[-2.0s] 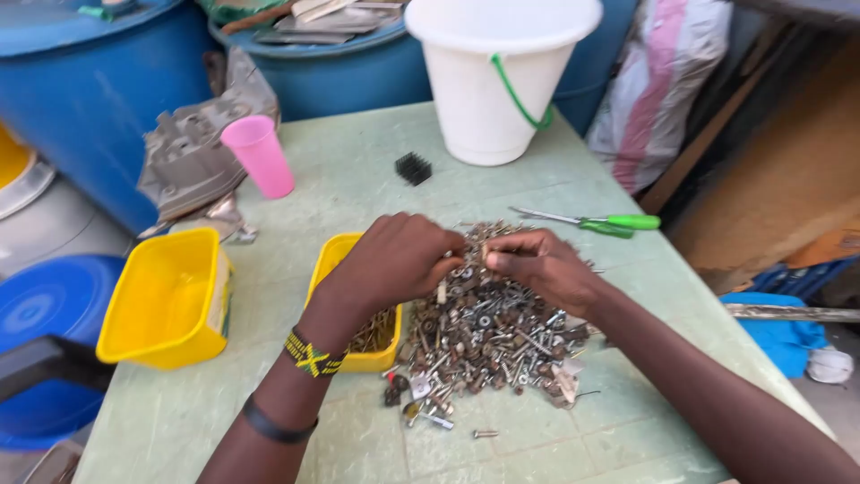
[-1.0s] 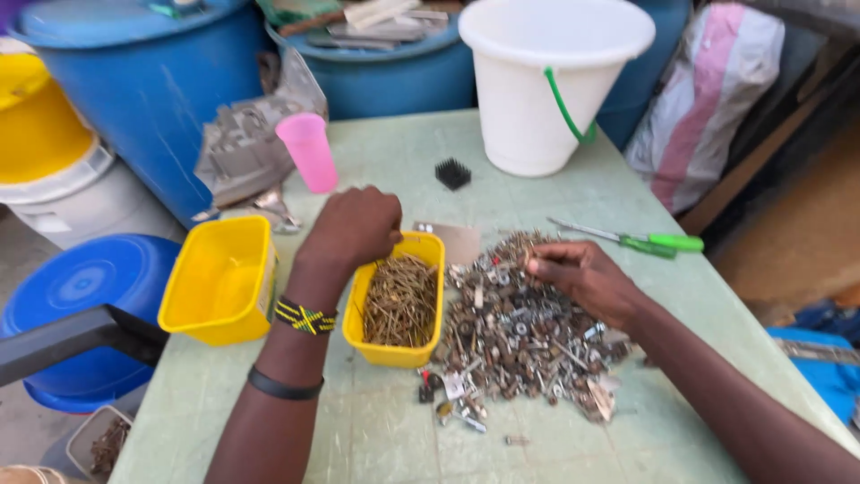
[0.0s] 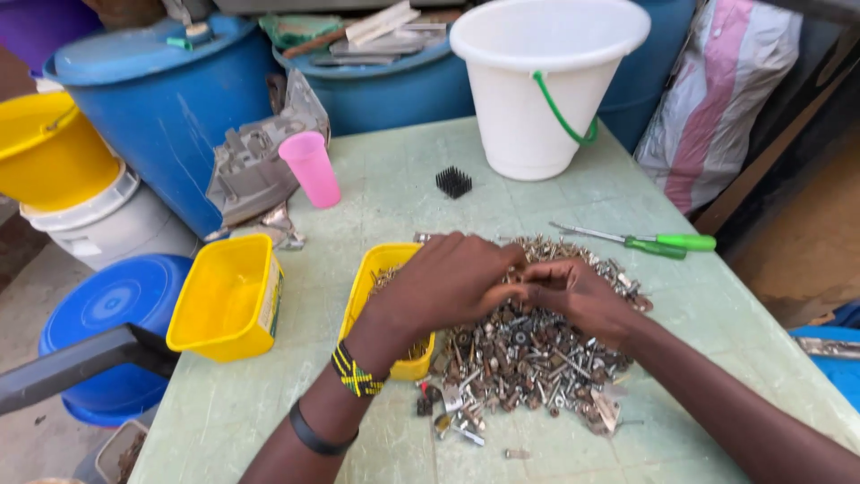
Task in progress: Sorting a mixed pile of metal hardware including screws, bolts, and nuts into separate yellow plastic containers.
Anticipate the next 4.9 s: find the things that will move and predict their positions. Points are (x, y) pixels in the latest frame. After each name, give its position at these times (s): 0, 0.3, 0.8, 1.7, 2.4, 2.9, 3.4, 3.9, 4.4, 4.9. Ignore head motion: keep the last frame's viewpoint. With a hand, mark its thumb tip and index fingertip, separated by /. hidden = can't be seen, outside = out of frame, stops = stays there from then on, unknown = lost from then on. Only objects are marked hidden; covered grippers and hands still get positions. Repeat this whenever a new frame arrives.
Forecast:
brass screw: hidden hidden hidden (523, 265) (509, 270) (508, 271) (502, 273) (487, 285) (491, 280) (404, 251)
left hand: (526, 291)/(517, 268) (517, 289)/(513, 280) (514, 276)/(520, 276) (434, 264)/(424, 274) (390, 245)/(391, 245) (374, 244)/(376, 249) (380, 247)/(382, 249) (409, 253)/(412, 251) (477, 275)/(463, 284) (397, 254)/(391, 251)
right hand: (518, 293)/(505, 293) (518, 292)/(507, 293) (520, 291)/(505, 284) (525, 275)/(514, 266) (514, 281)/(503, 273) (512, 282)/(501, 270) (512, 287)/(499, 274) (510, 284)/(499, 275) stops

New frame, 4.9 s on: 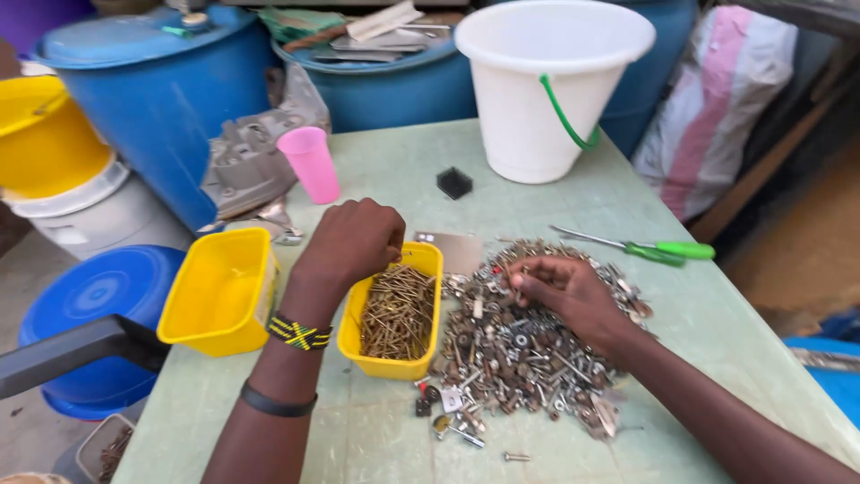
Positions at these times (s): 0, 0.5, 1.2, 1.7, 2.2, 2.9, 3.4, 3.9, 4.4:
brass screw: (515, 284) (503, 282) (505, 289) (424, 241) hidden hidden hidden hidden hidden
left hand: (394, 254)/(388, 251) (386, 250)/(386, 248) (500, 300)/(502, 291) (413, 241)/(425, 239) (384, 251)/(386, 249) (490, 302)/(501, 304) (393, 267)/(395, 265) (390, 279)/(388, 271) (404, 250)/(402, 251)
right hand: (516, 284)/(506, 276) (511, 289)/(501, 279) (512, 293)/(500, 282) (515, 283)/(506, 274) (519, 282)/(506, 272) (498, 322)/(494, 258) (593, 248)/(582, 238) (589, 296)/(588, 291) (580, 279)/(577, 266)

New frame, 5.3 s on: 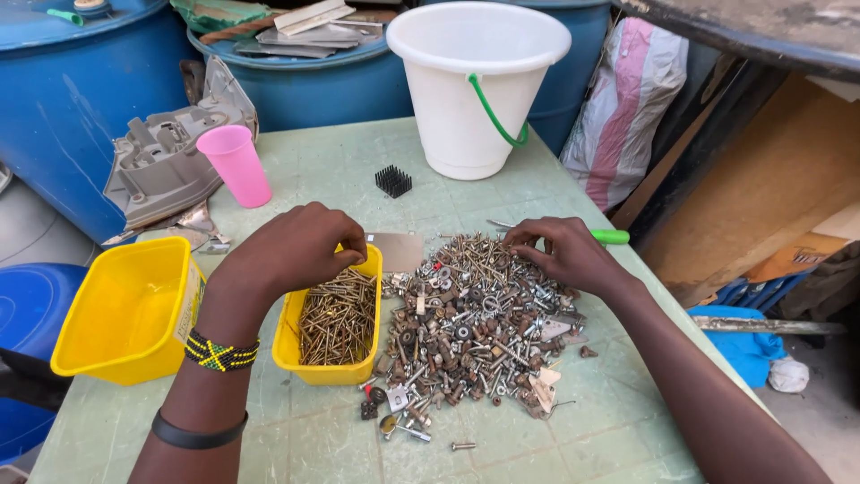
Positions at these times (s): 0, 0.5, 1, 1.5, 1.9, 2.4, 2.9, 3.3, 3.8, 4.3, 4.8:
brass screw: hidden hidden hidden hidden hidden hidden hidden hidden hidden (495, 254) (456, 267)
left hand: (354, 255)/(357, 260) (366, 265)/(368, 272) (368, 267)/(369, 275) (357, 262)/(356, 271) (363, 267)/(363, 274) (373, 267)/(378, 275) (369, 271)/(377, 277) (362, 270)/(370, 276) (363, 270)/(371, 278) (379, 275)/(382, 282) (447, 263)/(449, 259)
right hand: (514, 251)/(504, 242) (506, 284)/(502, 272) (500, 284)/(504, 273) (497, 281)/(502, 278) (499, 278)/(502, 278) (505, 274)/(502, 267) (499, 267)/(493, 267) (497, 285)/(491, 277) (496, 282)/(498, 277) (489, 262)/(489, 257) (457, 279)/(447, 276)

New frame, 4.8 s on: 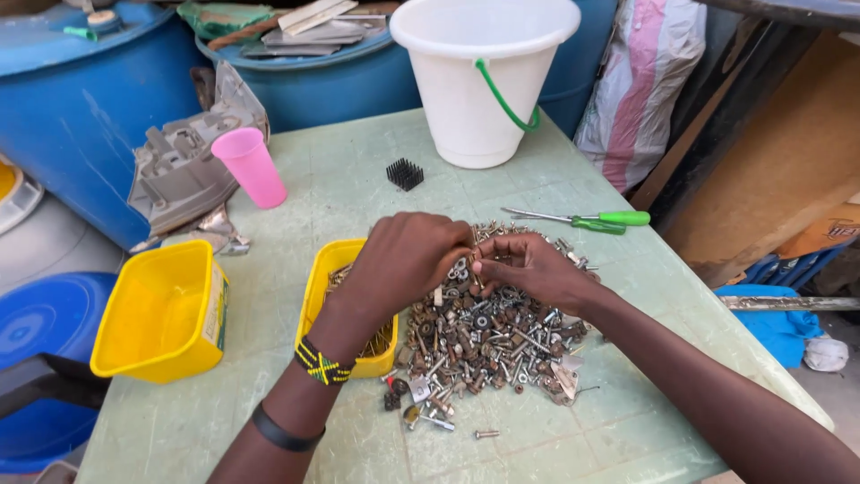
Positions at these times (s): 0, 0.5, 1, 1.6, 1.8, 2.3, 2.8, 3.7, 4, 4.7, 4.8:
brass screw: (473, 255) (388, 230) (370, 257) hidden hidden hidden hidden hidden hidden hidden hidden
brass screw: hidden (485, 253) (480, 258) (478, 260) (479, 258) (459, 262) (377, 248) hidden hidden hidden hidden
brass screw: hidden hidden hidden hidden hidden (487, 258) (481, 265) (474, 252) (474, 250) (418, 241) (390, 232)
left hand: (464, 252)/(465, 248) (374, 225)/(367, 226) (356, 249)/(358, 253) (357, 254)/(364, 258) (360, 257)/(364, 256) (447, 271)/(455, 259) (363, 251)/(358, 250) (375, 255)/(372, 259) (426, 246)/(435, 234) (414, 240)/(416, 240) (383, 234)/(377, 230)
right hand: (475, 268)/(464, 265) (482, 255)/(472, 250) (480, 262)/(471, 255) (478, 261)/(469, 255) (480, 257)/(469, 252) (475, 271)/(473, 255) (473, 275)/(469, 261) (478, 259)/(469, 249) (480, 254)/(468, 244) (477, 266)/(464, 257) (477, 260)/(463, 253)

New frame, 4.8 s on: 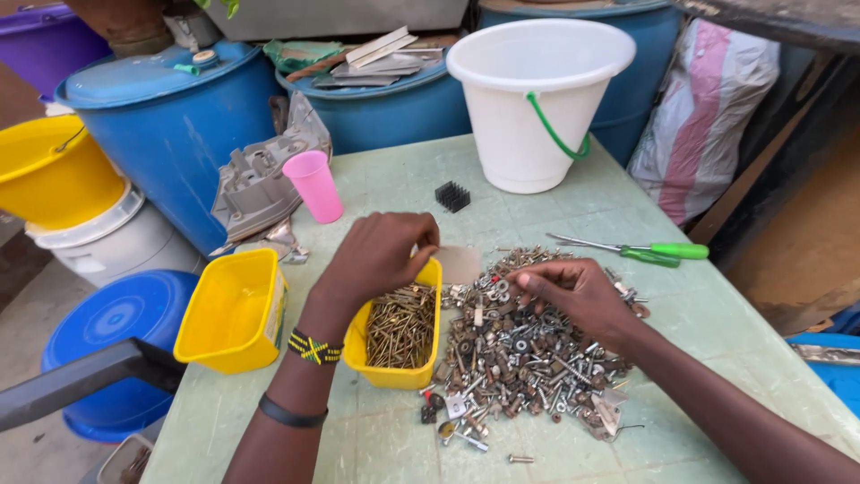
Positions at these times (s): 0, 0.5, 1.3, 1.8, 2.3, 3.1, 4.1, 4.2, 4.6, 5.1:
brass screw: (438, 249) (417, 280) hidden hidden hidden hidden hidden hidden hidden hidden
brass screw: hidden (508, 282) (502, 295) (425, 254) hidden hidden hidden hidden hidden hidden
left hand: (431, 250)/(426, 246) (411, 268)/(408, 274) (485, 293)/(492, 287) (414, 253)/(415, 252) (418, 268)/(414, 265) (431, 265)/(427, 266) (462, 275)/(461, 280) (462, 276)/(460, 282) (462, 279)/(460, 284) (490, 276)/(486, 271)
right hand: (521, 281)/(508, 274) (520, 282)/(503, 276) (508, 304)/(502, 284) (522, 275)/(511, 278) (523, 276)/(511, 278) (513, 297)/(510, 290) (544, 275)/(538, 265) (538, 284)/(534, 276) (537, 285)/(531, 274) (544, 262)/(531, 250)

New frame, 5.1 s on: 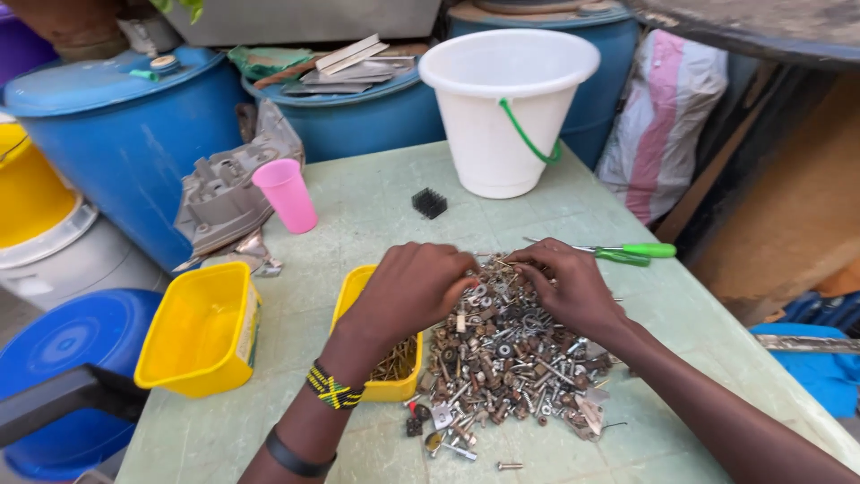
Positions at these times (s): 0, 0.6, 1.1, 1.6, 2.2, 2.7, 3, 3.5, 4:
brass screw: (511, 262) (452, 281) (392, 276) hidden hidden hidden hidden hidden hidden
brass screw: hidden hidden hidden (482, 296) (487, 291) (397, 264) (392, 274) hidden hidden
left hand: (469, 281)/(465, 277) (441, 271)/(442, 272) (383, 272)/(382, 269) (385, 277)/(389, 281) (472, 298)/(473, 288) (388, 262)/(394, 261) (385, 269)/(387, 267) (395, 277)/(398, 276) (389, 272)/(392, 275)
right hand: (520, 266)/(508, 254) (494, 300)/(477, 287) (491, 294)/(473, 281) (488, 300)/(473, 288) (488, 299)/(488, 285) (507, 274)/(496, 270) (502, 270)/(490, 269) (504, 267)/(491, 265) (508, 284)/(504, 272)

